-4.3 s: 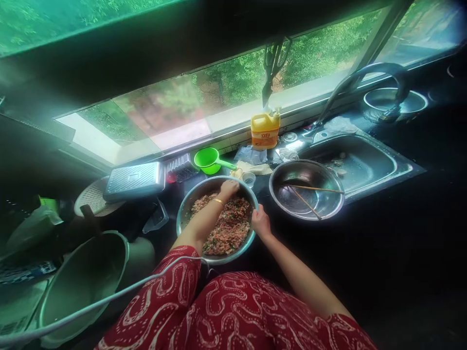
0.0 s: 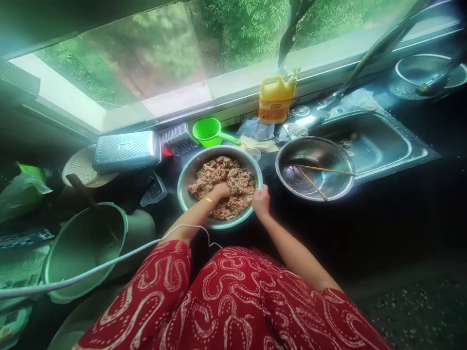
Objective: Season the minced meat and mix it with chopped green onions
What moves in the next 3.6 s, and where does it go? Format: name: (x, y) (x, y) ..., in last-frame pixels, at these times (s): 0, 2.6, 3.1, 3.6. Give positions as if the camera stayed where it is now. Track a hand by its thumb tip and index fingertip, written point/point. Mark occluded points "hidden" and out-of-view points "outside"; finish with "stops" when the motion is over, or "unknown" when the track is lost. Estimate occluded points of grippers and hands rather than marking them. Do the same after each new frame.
minced meat with chopped green onions: (223, 189) (215, 203) (217, 204) (210, 198)
pale blue-rimmed mixing basin: (220, 188) (210, 203) (210, 201) (210, 198)
left hand: (231, 193)/(231, 194) (212, 199)/(215, 197) (234, 166)/(230, 169) (220, 214)/(222, 212)
right hand: (260, 190)/(257, 187) (249, 186)/(246, 185) stops

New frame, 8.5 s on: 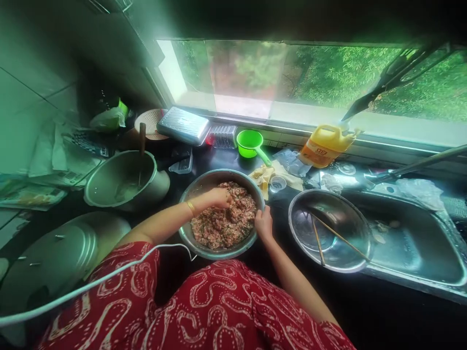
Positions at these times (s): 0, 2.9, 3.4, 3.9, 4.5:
minced meat with chopped green onions: (224, 217) (229, 202) stops
pale blue-rimmed mixing basin: (222, 214) (225, 201) (226, 200) (222, 201) (225, 199)
left hand: (229, 205)/(230, 205) (210, 208)/(210, 209) (230, 186)/(230, 182) unknown

